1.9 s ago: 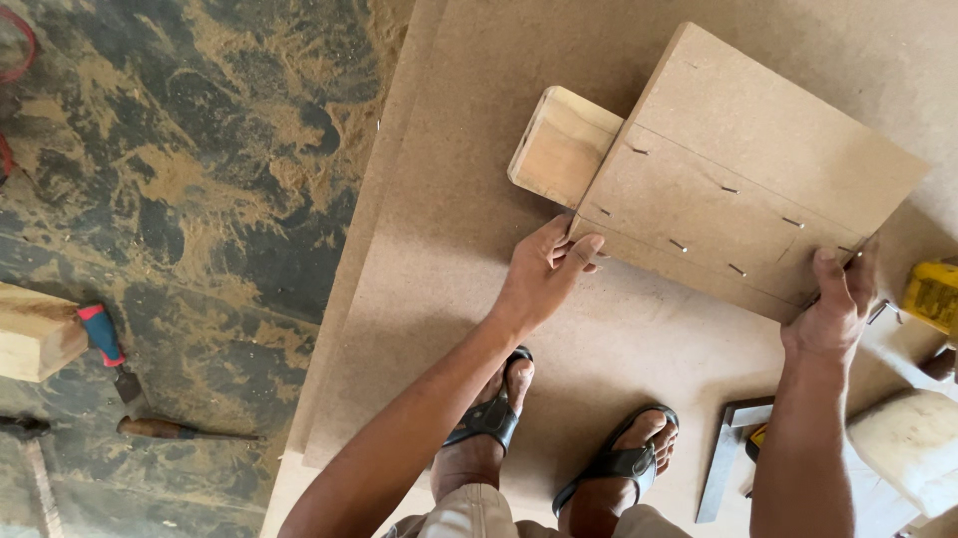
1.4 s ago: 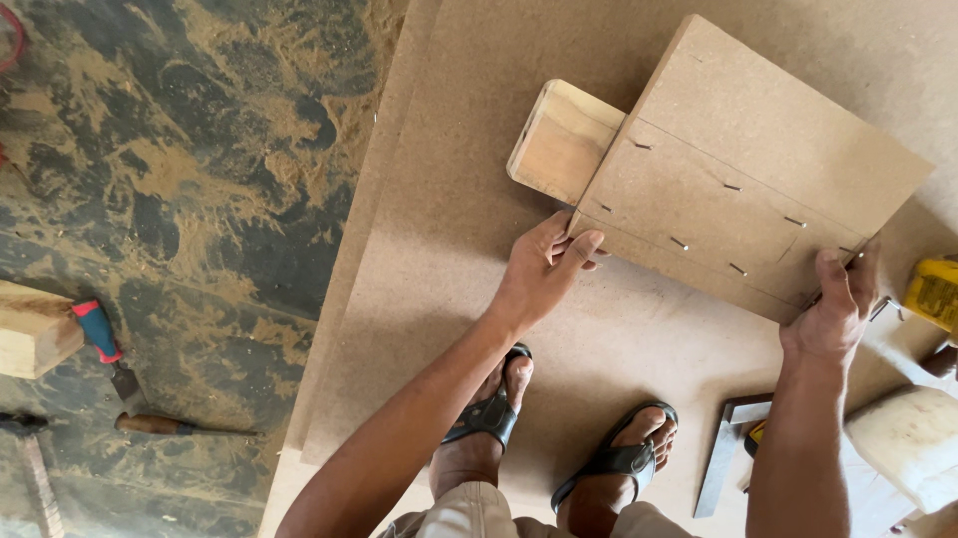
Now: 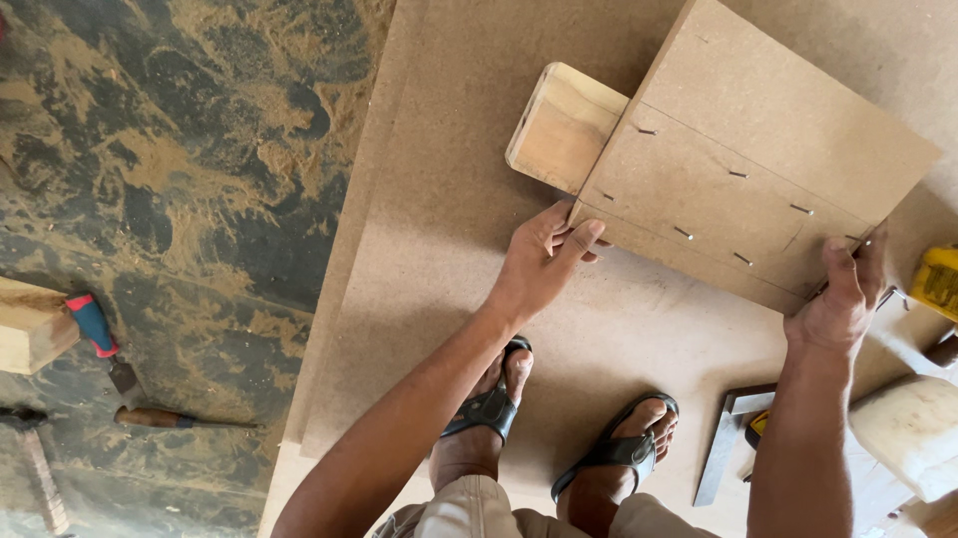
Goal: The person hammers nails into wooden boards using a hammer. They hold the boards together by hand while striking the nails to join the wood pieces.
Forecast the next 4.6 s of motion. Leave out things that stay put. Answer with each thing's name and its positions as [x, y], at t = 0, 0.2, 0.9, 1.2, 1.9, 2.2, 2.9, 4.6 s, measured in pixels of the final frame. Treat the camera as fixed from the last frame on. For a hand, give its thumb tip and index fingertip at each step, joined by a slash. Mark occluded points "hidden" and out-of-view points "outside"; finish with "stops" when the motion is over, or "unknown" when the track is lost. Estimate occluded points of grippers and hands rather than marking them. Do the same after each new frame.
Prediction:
MDF board with nails: [751, 158] [752, 157] [752, 155] [751, 153] [750, 153] [753, 154] [732, 156] [814, 100]
pale wooden plank: [564, 127] [564, 127] [564, 127] [564, 127] [564, 127] [564, 127] [564, 127] [673, 92]
left hand: [596, 225]/[605, 220] [598, 224]/[606, 220] [597, 219]/[605, 220] [596, 217]/[606, 214] [593, 214]/[604, 212] [590, 212]/[602, 209] [535, 149]/[545, 100] [608, 116]/[636, 86]
right hand: [828, 248]/[866, 203] [830, 248]/[866, 203] [827, 244]/[865, 200] [823, 243]/[858, 196] [821, 240]/[859, 192] [815, 238]/[867, 188] [765, 250]/[800, 230] unknown

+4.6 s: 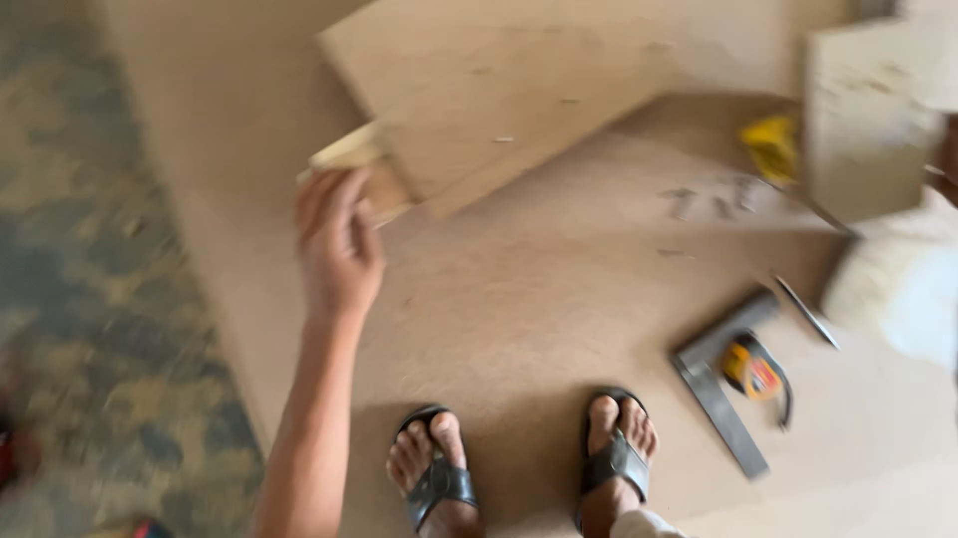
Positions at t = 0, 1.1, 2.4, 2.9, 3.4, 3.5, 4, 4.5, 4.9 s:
pale wooden plank: [367, 167] [380, 176] [348, 163] [346, 164] [347, 160] [346, 161] [348, 176] [364, 174] [367, 173]
ball-peen hammer with wooden handle: hidden [640, 208] [412, 258] [412, 259] [410, 259] [410, 260] [436, 295] [486, 262] [413, 276]
left hand: [356, 203]/[359, 173] [384, 177]/[377, 145] [337, 181]/[314, 148] [334, 183]/[310, 150] [332, 179]/[308, 146] [332, 178]/[308, 145] [328, 176]/[308, 144] [356, 160]/[373, 137] [342, 155]/[376, 135]

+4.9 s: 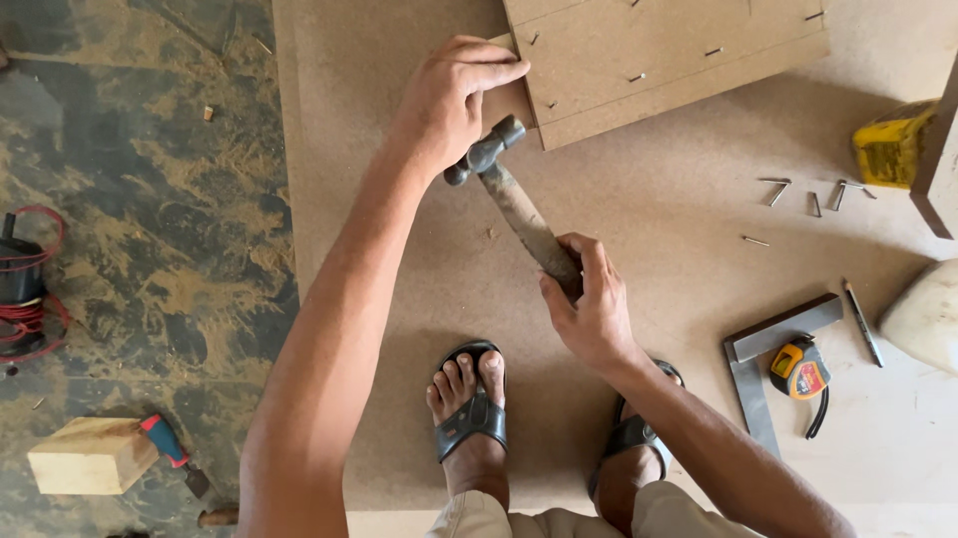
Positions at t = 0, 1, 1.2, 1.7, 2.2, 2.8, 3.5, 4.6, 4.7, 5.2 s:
ball-peen hammer with wooden handle: [524, 217] [528, 210] [564, 239] [660, 182] [632, 156] [870, 168] [895, 253] [589, 142] [602, 148] [622, 118]
left hand: [479, 81]/[519, 66] [479, 79]/[519, 67] [493, 86]/[521, 63] [550, 150]/[507, 16] [548, 149]/[502, 14] [548, 149]/[501, 13] [546, 141]/[501, 11] [546, 141]/[498, 7] [542, 148]/[492, 22] [472, 111]/[473, 76]
right hand: [544, 277]/[566, 241] [550, 271]/[569, 240] [585, 292]/[582, 269] [645, 238]/[664, 212] [640, 224]/[660, 199] [718, 236]/[726, 220] [720, 238]/[711, 231] [613, 217]/[627, 197] [606, 218]/[630, 190] [624, 197]/[645, 173]

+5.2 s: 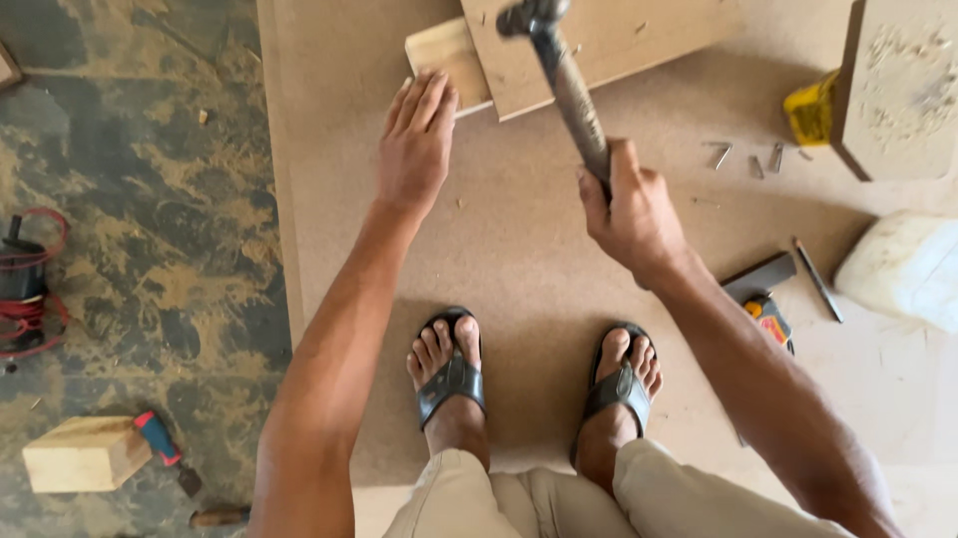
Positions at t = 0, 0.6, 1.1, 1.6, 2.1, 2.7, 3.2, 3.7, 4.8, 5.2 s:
ball-peen hammer with wooden handle: [576, 105] [614, 153] [557, 140] [556, 124] [609, 39] [549, 132] [578, 106] [554, 125] [691, 127] [577, 61]
left hand: [451, 117]/[451, 86] [458, 151]/[460, 104] [455, 162]/[463, 108] [446, 151]/[456, 100] [440, 136]/[450, 79] [460, 156]/[458, 97] [457, 150]/[461, 86] [457, 159]/[460, 95] [460, 145]/[463, 88] [460, 144]/[459, 83]
right hand: [584, 174]/[602, 153] [595, 189]/[611, 178] [576, 195]/[596, 181] [571, 184]/[593, 164] [648, 137]/[676, 112] [569, 185]/[587, 165] [589, 171]/[614, 149] [572, 185]/[590, 162] [625, 191]/[643, 189] [596, 135]/[619, 114]

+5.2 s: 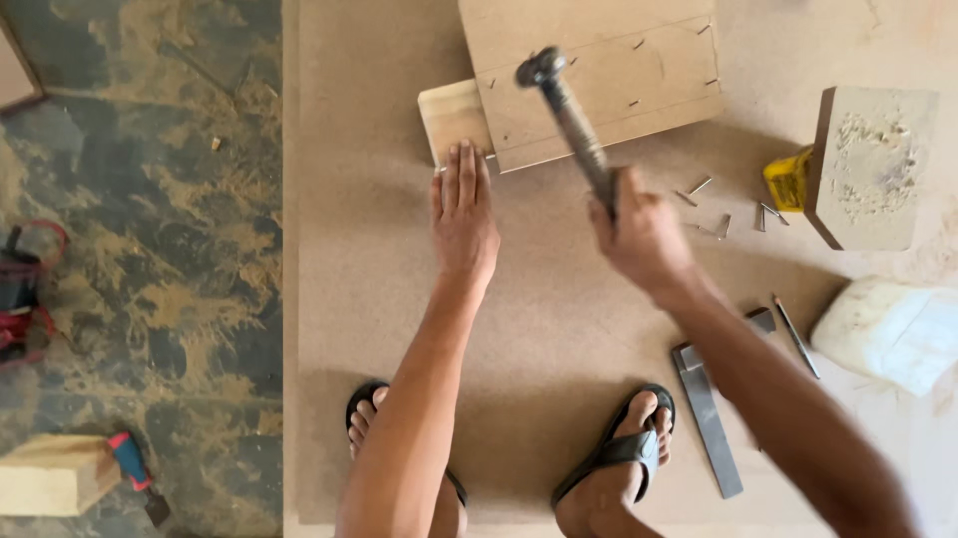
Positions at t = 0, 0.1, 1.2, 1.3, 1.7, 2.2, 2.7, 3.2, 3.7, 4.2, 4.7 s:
MDF board with nails: [593, 64] [593, 64] [593, 64] [593, 64] [593, 64] [593, 64] [574, 114] [609, 93] [763, 66] [739, 40] [763, 78]
pale wooden plank: [455, 120] [455, 120] [455, 120] [455, 120] [455, 120] [455, 120] [462, 108] [514, 87] [746, 106] [657, 107] [703, 164]
ball-peen hammer with wooden handle: [578, 134] [610, 123] [613, 396] [613, 396] [613, 396] [613, 396] [613, 396] [613, 396] [613, 396] [698, 278] [847, 250]
left hand: [470, 198]/[473, 146] [473, 196]/[476, 146] [428, 161]/[445, 91] [423, 145]/[437, 76] [412, 109]/[407, 43] [472, 176]/[447, 134] [549, 189]/[583, 143] [570, 135]/[578, 102] [695, 165]/[628, 63] [644, 152]/[581, 64] [662, 179]/[613, 97]
right hand: [594, 197]/[615, 180] [641, 196]/[667, 166] [723, 170]/[747, 132] [729, 129]/[741, 95] [714, 94]/[721, 51] [684, 199]/[711, 113] [644, 212]/[700, 114] [673, 205]/[838, 107] [734, 222]/[786, 186] [680, 289]/[700, 263] [864, 183]/[822, 120]

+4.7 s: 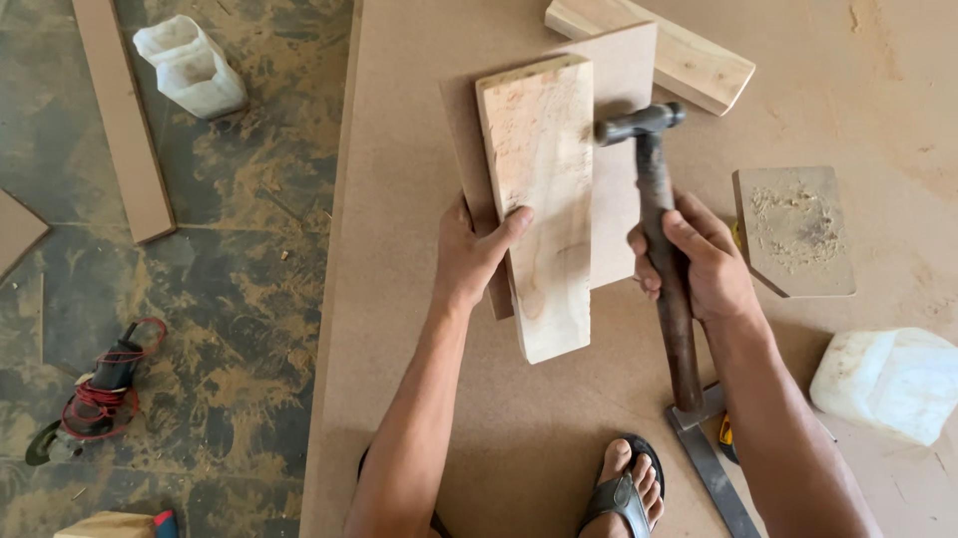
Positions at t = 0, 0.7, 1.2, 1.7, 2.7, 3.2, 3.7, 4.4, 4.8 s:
MDF board with nails: [606, 167] [634, 151] [643, 138] [640, 138] [642, 157] [664, 159] [676, 152] [668, 165] [671, 166]
pale wooden plank: [543, 202] [567, 193] [576, 187] [574, 181] [578, 197] [595, 209] [602, 205] stops
ball-peen hammer with wooden handle: [662, 247] [684, 234] [715, 233] [708, 237] [700, 258] [689, 258] [721, 245] [691, 254] [694, 250]
left hand: [527, 218]/[509, 188] [544, 216]/[522, 174] [549, 219]/[525, 175] [545, 211]/[521, 169] [548, 225]/[524, 184] [563, 237]/[539, 192] stops
right hand: [677, 211]/[649, 184] [697, 206]/[675, 168] [745, 204]/[723, 164] [733, 211]/[711, 172] [721, 229]/[701, 188] [704, 231]/[681, 194] [738, 220]/[715, 183] [712, 231]/[686, 191] [715, 232]/[693, 191]

